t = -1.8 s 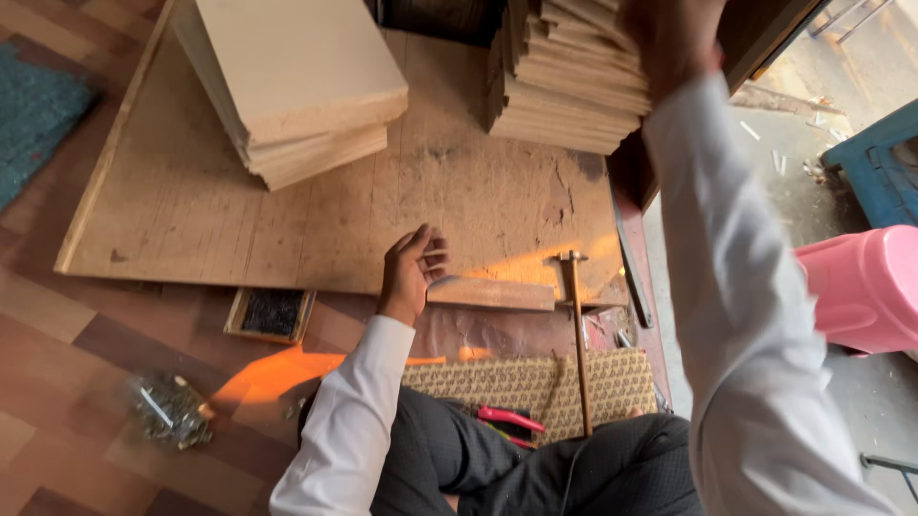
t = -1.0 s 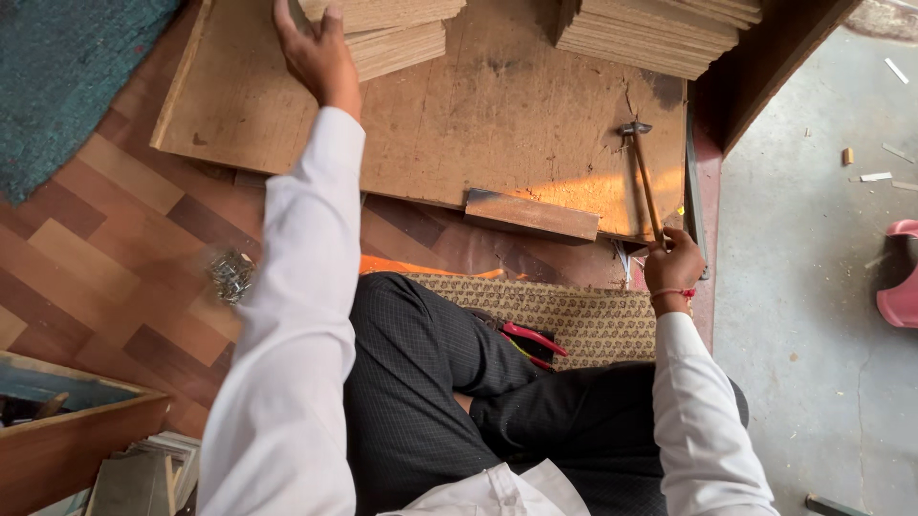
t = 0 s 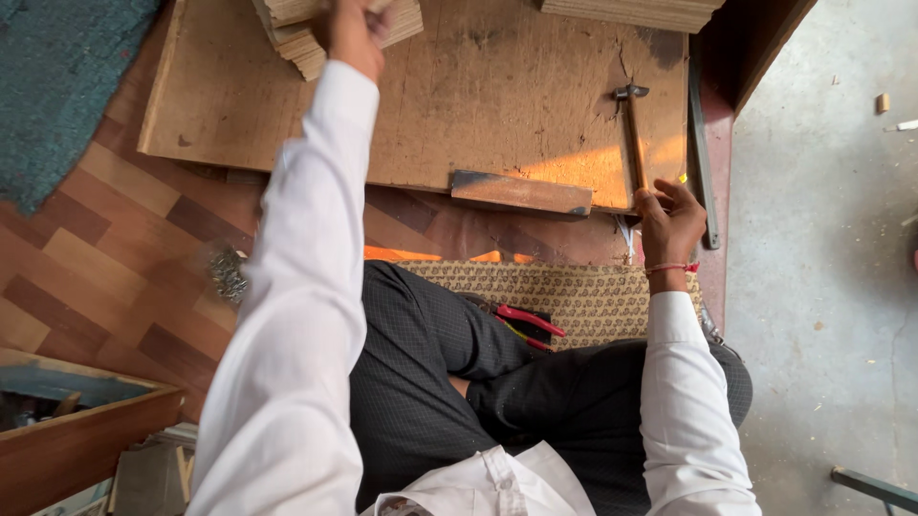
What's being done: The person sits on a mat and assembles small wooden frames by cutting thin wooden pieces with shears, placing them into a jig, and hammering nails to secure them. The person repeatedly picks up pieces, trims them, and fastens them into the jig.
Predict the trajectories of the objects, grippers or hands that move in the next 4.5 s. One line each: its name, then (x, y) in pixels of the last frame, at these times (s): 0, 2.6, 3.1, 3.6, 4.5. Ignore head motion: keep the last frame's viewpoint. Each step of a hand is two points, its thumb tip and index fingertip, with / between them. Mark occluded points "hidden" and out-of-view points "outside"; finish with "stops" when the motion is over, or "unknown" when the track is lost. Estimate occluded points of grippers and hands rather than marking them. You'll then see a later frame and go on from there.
wooden-handled hammer: (638, 151) (691, 272) stops
large metal shears: (710, 324) (629, 254) (614, 256) (612, 237) (610, 208)
thin rectangular wooden board: (344, 7) hidden hidden (545, 153) (550, 149)
right hand: (641, 189)/(654, 179) (585, 283)/(637, 245) (593, 264)/(627, 265) (583, 254)/(622, 251) (555, 258)/(621, 209)

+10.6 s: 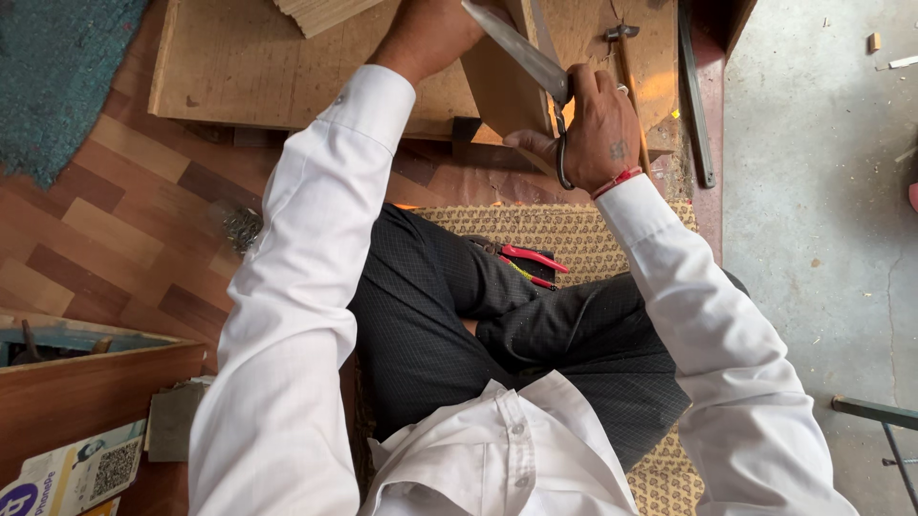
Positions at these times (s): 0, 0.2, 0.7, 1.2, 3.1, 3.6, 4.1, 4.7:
large metal shears: (556, 86) (562, 100) (571, 81) (589, 70) (599, 82) (627, 176) (641, 140) (633, 124)
thin rectangular wooden board: (514, 79) (511, 73) (522, 76) (526, 75) (515, 54) hidden hidden (547, 72)
left hand: (494, 2)/(490, 1) (510, 34)/outside (521, 43)/outside (532, 52)/outside (508, 6)/outside unknown
right hand: (513, 145)/(576, 98) (512, 136)/(570, 114) (514, 118)/(579, 87) (522, 109)/(595, 85) (532, 140)/(564, 104) (591, 223)/(642, 180) (582, 204)/(646, 155) (574, 188)/(635, 128)

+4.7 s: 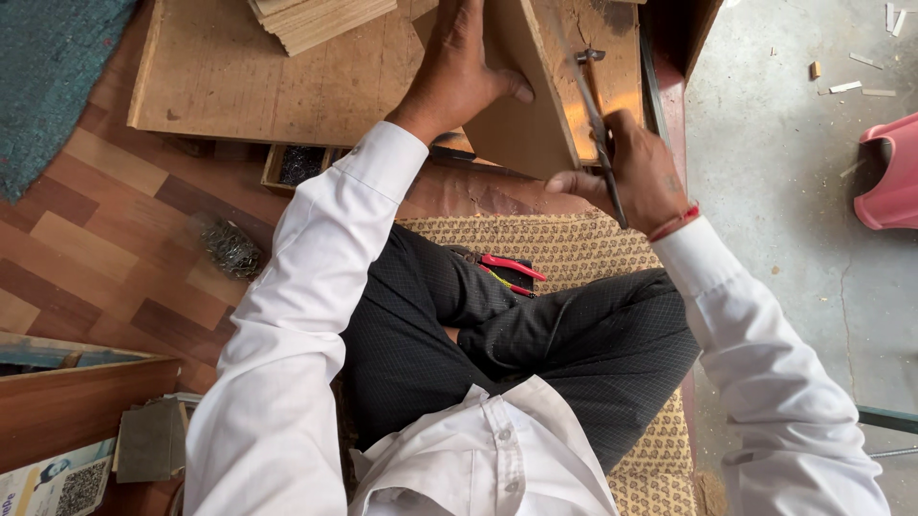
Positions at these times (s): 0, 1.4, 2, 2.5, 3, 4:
large metal shears: (600, 136) (672, 266) hidden hidden hidden hidden
thin rectangular wooden board: (519, 89) (536, 123) (613, 173) (556, 109) (640, 127) hidden
left hand: (527, 90)/outside (519, 86)/(496, 50) (598, 137)/(602, 115) (507, 47)/(500, 46) (616, 276)/(613, 176) unknown
right hand: (547, 195)/(602, 141) (683, 325)/(703, 327) (682, 199)/(701, 159) (644, 188)/(630, 171) (613, 192)/(585, 192) (720, 226)/(717, 225)

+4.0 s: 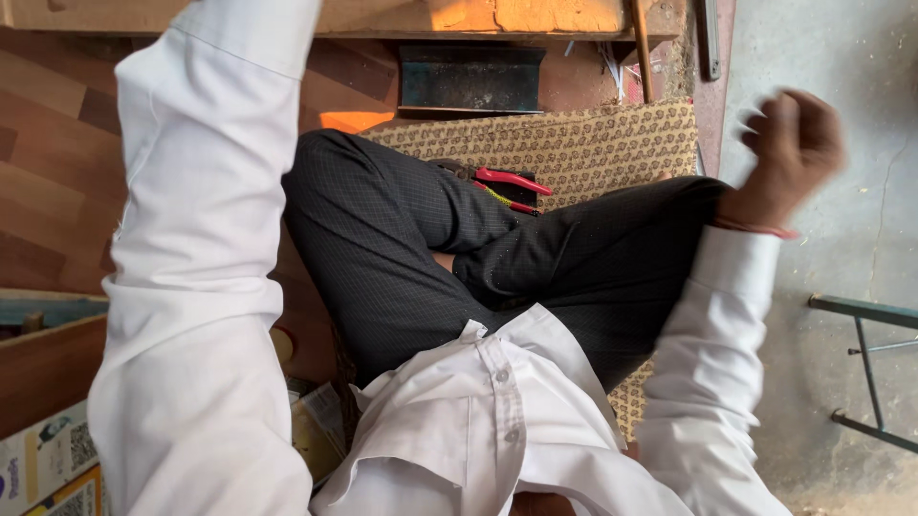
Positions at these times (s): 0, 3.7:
right hand: (772, 109)/(768, 108) (454, 22)/outside

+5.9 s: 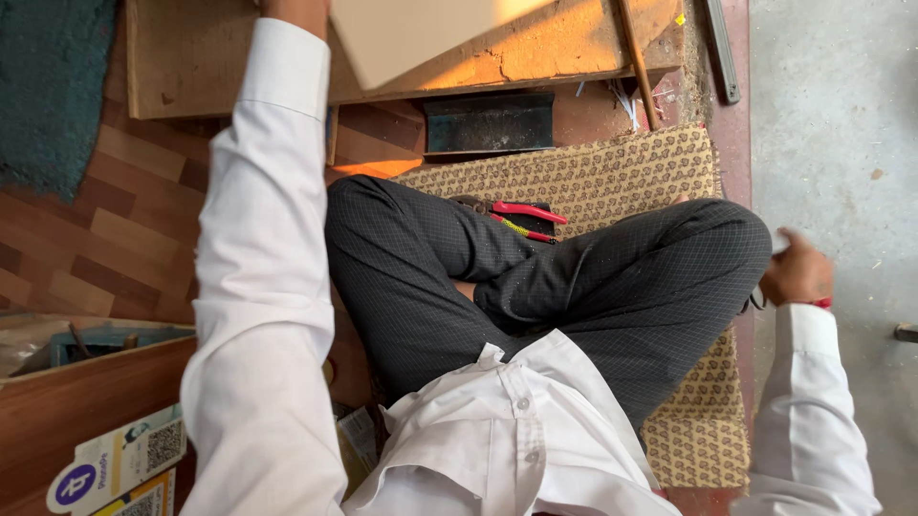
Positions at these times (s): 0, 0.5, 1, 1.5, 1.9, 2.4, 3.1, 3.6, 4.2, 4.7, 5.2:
thin rectangular wooden board: hidden (490, 72) (484, 53) (596, 8) (552, 22) (497, 33) (495, 47) (483, 25) stops
dark metal channel block: (489, 125) (489, 125) (492, 134) (502, 133) (504, 82) (485, 91) stops
right hand: (766, 248)/(777, 227) (583, 75)/(564, 84) (552, 44)/(544, 41) (646, 2)/outside (626, 17)/(620, 9) (559, 31)/(549, 17) (551, 60)/(540, 43) (604, 100)/(600, 89) (573, 143)/(578, 133) (551, 151)/(554, 139) (521, 187)/(524, 176)

